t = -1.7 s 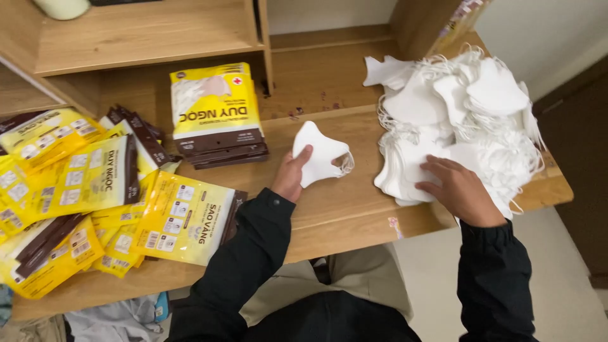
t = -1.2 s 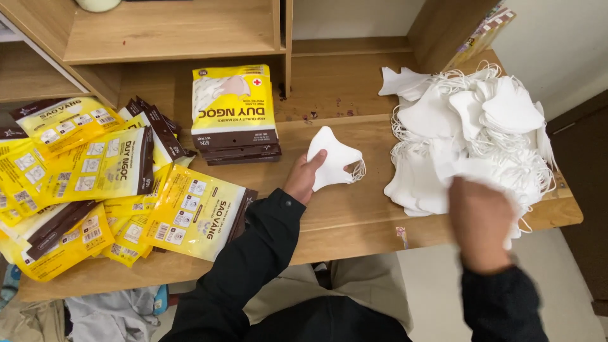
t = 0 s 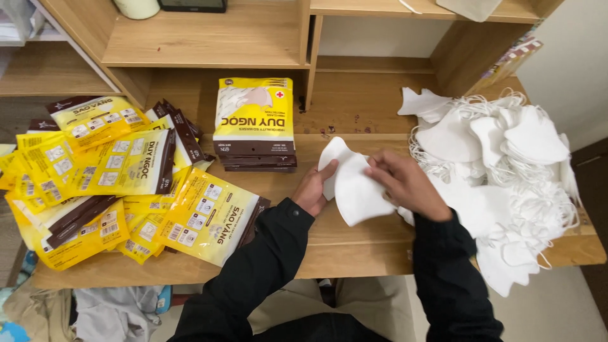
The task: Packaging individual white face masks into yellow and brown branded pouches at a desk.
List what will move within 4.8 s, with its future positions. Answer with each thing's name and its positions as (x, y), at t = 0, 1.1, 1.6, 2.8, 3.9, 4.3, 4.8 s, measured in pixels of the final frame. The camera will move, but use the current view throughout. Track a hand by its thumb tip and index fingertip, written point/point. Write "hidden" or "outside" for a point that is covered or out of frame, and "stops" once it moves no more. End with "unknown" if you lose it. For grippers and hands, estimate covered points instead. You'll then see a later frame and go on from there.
white face mask: (361, 191) (344, 174) hidden hidden hidden hidden hidden
left hand: (340, 159)/(347, 162) (322, 147)/(354, 153) (325, 148)/(354, 153) (314, 145)/(351, 147) (331, 151)/(343, 150) (331, 146)/(345, 146) (345, 165)/(350, 162)
right hand: (367, 174)/(367, 173) (350, 153)/(359, 151) (353, 150)/(355, 145) (343, 156)/(348, 141) (355, 171)/(352, 152) (338, 192)/(336, 171) (352, 163)/(352, 152)

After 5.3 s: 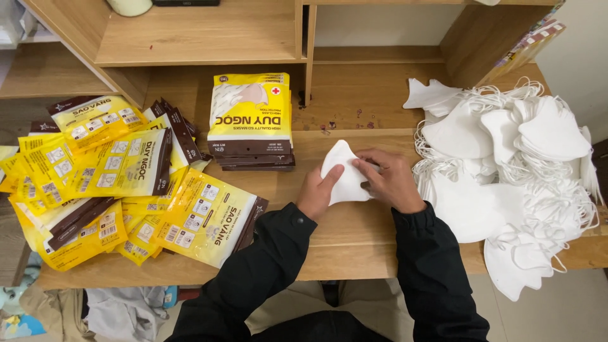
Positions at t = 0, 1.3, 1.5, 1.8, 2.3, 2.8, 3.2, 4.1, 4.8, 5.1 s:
stack of white face masks: (344, 173) (342, 171) (343, 172) (343, 172) (345, 172) (324, 163) (325, 162) (333, 166) stops
white face mask: hidden (450, 210) (450, 210) (435, 207) (397, 180) (346, 176) (357, 169) (338, 172) hidden hidden
left hand: (340, 166)/(344, 173) (338, 164)/(344, 160) (338, 165)/(344, 160) (337, 165)/(344, 162) (343, 165)/(343, 169) (336, 160)/(339, 162) (334, 156)/(338, 158) (315, 143)/(341, 146) (341, 160)/(348, 160) (315, 145)/(346, 156)
right hand: (351, 162)/(351, 158) (458, 225)/(454, 205) (457, 230)/(452, 205) (456, 222)/(448, 213) (407, 184)/(404, 190) (341, 171)/(344, 145) (375, 154)/(373, 152) (354, 160)/(356, 157) (354, 157)/(348, 150) (354, 158)/(354, 152)

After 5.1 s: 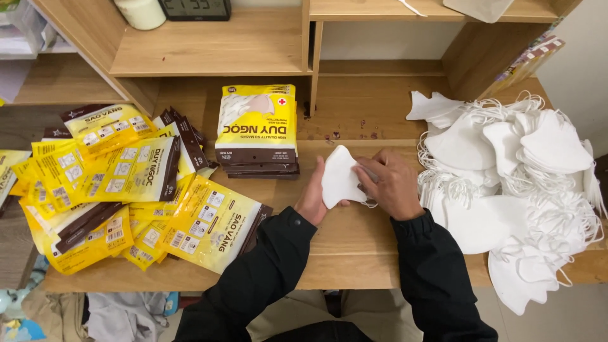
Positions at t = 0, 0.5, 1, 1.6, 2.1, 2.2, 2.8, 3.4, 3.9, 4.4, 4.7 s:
white face mask: (460, 144) (460, 144) (460, 144) (460, 144) (460, 144) (460, 144) (460, 144) (451, 144) (451, 145) (365, 196) (371, 197)
left hand: (321, 155)/(350, 166) (325, 156)/(352, 166) (350, 175)/(353, 177) (345, 172)/(346, 173) (351, 169)/(349, 163) (350, 173)/(351, 171) (348, 171)/(351, 177) (348, 171)/(350, 178) (347, 173)/(351, 178) (336, 163)/(341, 167) (336, 162)/(341, 165)
right hand: (359, 168)/(359, 162) (353, 174)/(354, 159) (354, 172)/(352, 161) (357, 170)/(356, 159) (355, 175)/(351, 174) (357, 175)/(352, 174) (449, 157)/(455, 141) (446, 152)/(461, 135) (445, 156)/(448, 150) (355, 196)/(360, 188) (365, 184)/(366, 154)

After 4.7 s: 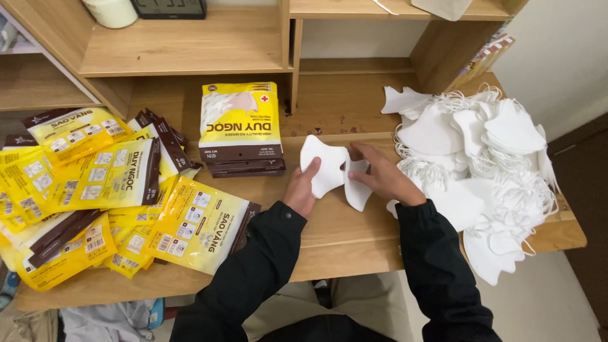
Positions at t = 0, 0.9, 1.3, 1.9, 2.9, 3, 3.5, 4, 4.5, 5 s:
stack of white face masks: (323, 165) (328, 172) (337, 175) (338, 176) (332, 168) stops
white face mask: (357, 186) (344, 176) (346, 174) hidden hidden hidden hidden hidden hidden hidden
left hand: (322, 155)/(326, 158) (337, 173)/(341, 174) (322, 152)/(349, 161) (342, 168)/(347, 175) (332, 163)/(335, 171) (336, 165)/(338, 173) (338, 166)/(340, 171) (323, 155)/(344, 163) (316, 154)/(343, 158) (338, 160)/(338, 171)
right hand: (351, 174)/(350, 146) (341, 166)/(348, 162) (345, 163)/(352, 162) (347, 163)/(346, 159) (360, 155)/(365, 133) (346, 165)/(347, 145) (341, 165)/(338, 157) (346, 163)/(340, 152) (346, 165)/(341, 150) (348, 157)/(348, 154)

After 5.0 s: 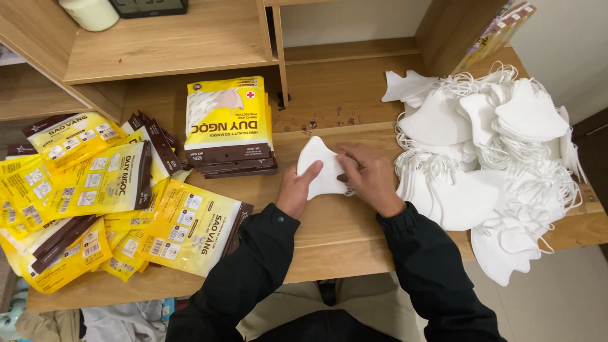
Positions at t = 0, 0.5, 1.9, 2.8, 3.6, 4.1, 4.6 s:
white face mask: (434, 121) (430, 120) (334, 155) (342, 156) (397, 181) (335, 190) (336, 188)
left hand: (327, 158)/(328, 169) (323, 157)/(324, 166) (320, 157)/(320, 166) (327, 167)/(330, 167) (321, 159)/(323, 166) (336, 174)/(340, 173) (326, 171)/(345, 175)
right hand: (337, 154)/(339, 150) (446, 148)/(441, 128) (335, 160)/(342, 161) (348, 164)/(343, 136) (396, 143)/(394, 143) (341, 161)/(346, 159) (342, 158)/(350, 157)

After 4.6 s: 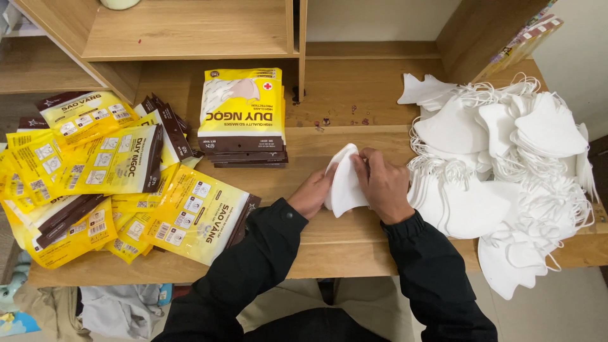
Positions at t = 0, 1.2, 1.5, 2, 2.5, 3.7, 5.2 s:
stack of white face masks: (338, 169) (343, 185) (344, 184) (343, 185) (338, 167) stops
left hand: (338, 168)/(356, 174) (353, 176)/(357, 180) (345, 166)/(357, 182) (336, 158)/(358, 177) (340, 159)/(345, 167) (339, 166)/(346, 155) (330, 165)/(342, 153)
right hand: (356, 157)/(363, 156) (354, 155)/(350, 147) (356, 155)/(352, 148) (351, 158)/(350, 149) (360, 148)/(355, 139) (350, 163)/(347, 145) (351, 168)/(353, 161)

